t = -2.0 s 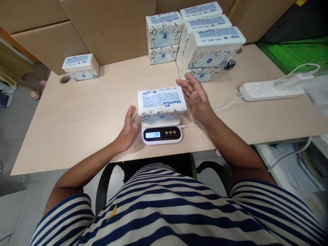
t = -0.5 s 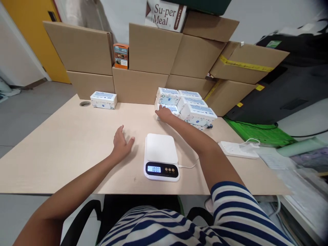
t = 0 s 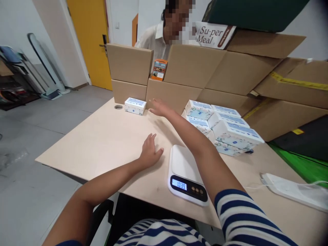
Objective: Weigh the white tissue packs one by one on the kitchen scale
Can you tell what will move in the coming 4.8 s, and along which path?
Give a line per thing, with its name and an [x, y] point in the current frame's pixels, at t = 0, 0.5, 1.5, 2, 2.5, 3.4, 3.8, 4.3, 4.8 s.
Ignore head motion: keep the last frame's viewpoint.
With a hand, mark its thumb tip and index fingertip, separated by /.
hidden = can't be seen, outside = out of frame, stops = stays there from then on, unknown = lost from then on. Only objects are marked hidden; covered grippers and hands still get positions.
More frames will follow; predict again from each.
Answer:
white Manhua tissue pack: [135, 106] [133, 109] [145, 133] [175, 132] [200, 157] stops
left hand: [162, 148]/[155, 134] [158, 153]/[157, 139] [127, 120]/[138, 123] [157, 141]/[165, 127] [171, 170]/[182, 149] [173, 166]/[176, 154] [171, 165]/[176, 154] [173, 166]/[177, 158] [172, 162]/[176, 157]
right hand: [149, 109]/[149, 100] [132, 116]/[133, 106] [151, 143]/[144, 126] [184, 143]/[191, 111] [211, 176]/[217, 139] [230, 158]/[236, 139] [238, 157]/[225, 140] [226, 155]/[207, 163] [227, 156]/[203, 163]

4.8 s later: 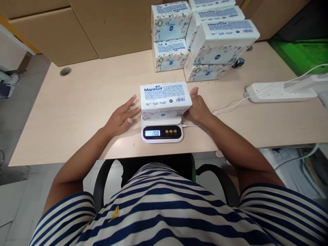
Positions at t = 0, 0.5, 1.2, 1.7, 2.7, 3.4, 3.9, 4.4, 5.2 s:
white Manhua tissue pack: [165, 100] [164, 100] [160, 100] [149, 67] [164, 42] [172, 34] stops
white Manhua tissue pack: [224, 42] [224, 42] [224, 42] [224, 42] [224, 42] [224, 42] [224, 42] [224, 42] [205, 46]
left hand: [133, 122]/[142, 113] [132, 124]/[143, 113] [129, 121]/[140, 108] [117, 111]/[132, 104] [116, 107]/[130, 103] [118, 107]/[130, 104] [122, 107]/[132, 106] [125, 109]/[133, 110] [124, 110]/[132, 109]
right hand: [191, 89]/[174, 106] [193, 87]/[178, 111] [176, 85]/[175, 86] [152, 85]/[131, 47] [149, 57]/[147, 50] [154, 95]/[150, 86] [168, 100]/[167, 85] [172, 94]/[171, 82] [195, 67]/[206, 29]

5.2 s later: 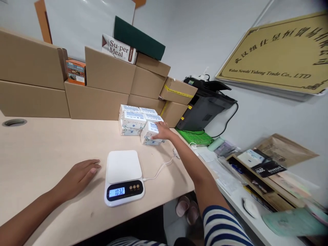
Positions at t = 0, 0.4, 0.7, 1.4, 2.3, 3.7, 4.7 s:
white Manhua tissue pack: [154, 131] [139, 150] [130, 164] [129, 163] [132, 161] [132, 161] [121, 165]
left hand: [93, 170]/[99, 169] [99, 171]/[98, 163] [96, 170]/[96, 161] [98, 174]/[100, 161] [97, 170]/[99, 159] [95, 169]/[97, 161] [94, 166]/[95, 158]
right hand: [150, 139]/[153, 123] [138, 163]/[133, 137] [122, 180]/[117, 151] [124, 176]/[118, 149] [157, 148]/[155, 134] [153, 150]/[149, 139] [112, 175]/[103, 150]

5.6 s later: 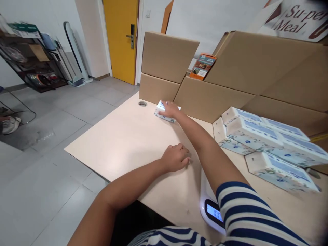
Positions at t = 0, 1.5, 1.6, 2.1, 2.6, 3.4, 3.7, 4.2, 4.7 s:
white Manhua tissue pack: [167, 111] [168, 104] stops
white Manhua tissue pack: [281, 172] [284, 163] [286, 165] [294, 179] [242, 180] [263, 183] [281, 188] stops
left hand: [189, 159]/[189, 154] [189, 153]/[185, 150] [188, 153]/[184, 149] [190, 154]/[185, 151] [189, 157]/[186, 155] [192, 158]/[187, 152] [192, 158]/[188, 152] [193, 158]/[189, 152] [213, 174]/[210, 171]
right hand: [158, 113]/[162, 101] [264, 158]/[271, 145] [263, 166]/[270, 146] [270, 189]/[264, 152] [220, 189]/[215, 151] [254, 202]/[251, 164] [265, 208]/[267, 165] [279, 212]/[280, 162] [288, 213]/[303, 165]

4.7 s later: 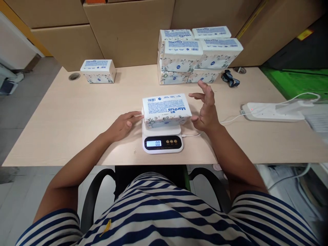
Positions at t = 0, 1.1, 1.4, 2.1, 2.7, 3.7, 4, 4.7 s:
white Manhua tissue pack: [166, 110] [164, 112] [164, 112] [164, 109] [164, 110] [165, 110] [164, 114] [93, 63]
left hand: [131, 124]/[146, 119] [130, 122]/[144, 118] [129, 123]/[144, 118] [130, 121]/[142, 118] [130, 121]/[142, 115] [135, 133]/[131, 99] [134, 126]/[129, 98] [106, 104]/[96, 97]
right hand: [188, 122]/[198, 77] [169, 133]/[179, 89] [170, 133]/[178, 89] [170, 132]/[178, 88] [172, 134]/[180, 88] [177, 133]/[191, 82] [170, 132]/[196, 83] [89, 70]/[95, 40]

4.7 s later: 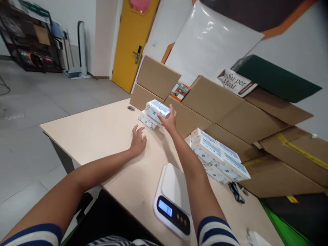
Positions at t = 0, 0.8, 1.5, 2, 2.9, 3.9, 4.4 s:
white Manhua tissue pack: [208, 148] [208, 148] [210, 144] [217, 145] [189, 180] [193, 180] [193, 180]
white Manhua tissue pack: [158, 112] [155, 106] stops
left hand: [146, 137]/[145, 129] [142, 131]/[141, 126] [146, 131]/[144, 124] [148, 132]/[144, 123] [151, 134]/[147, 125] [151, 135]/[153, 128] [149, 134]/[152, 128]
right hand: [156, 115]/[169, 106] [172, 125]/[178, 111] [207, 151]/[214, 141] [206, 159]/[218, 140] [187, 193]/[192, 168] [210, 185]/[235, 179] [229, 201]/[223, 173]

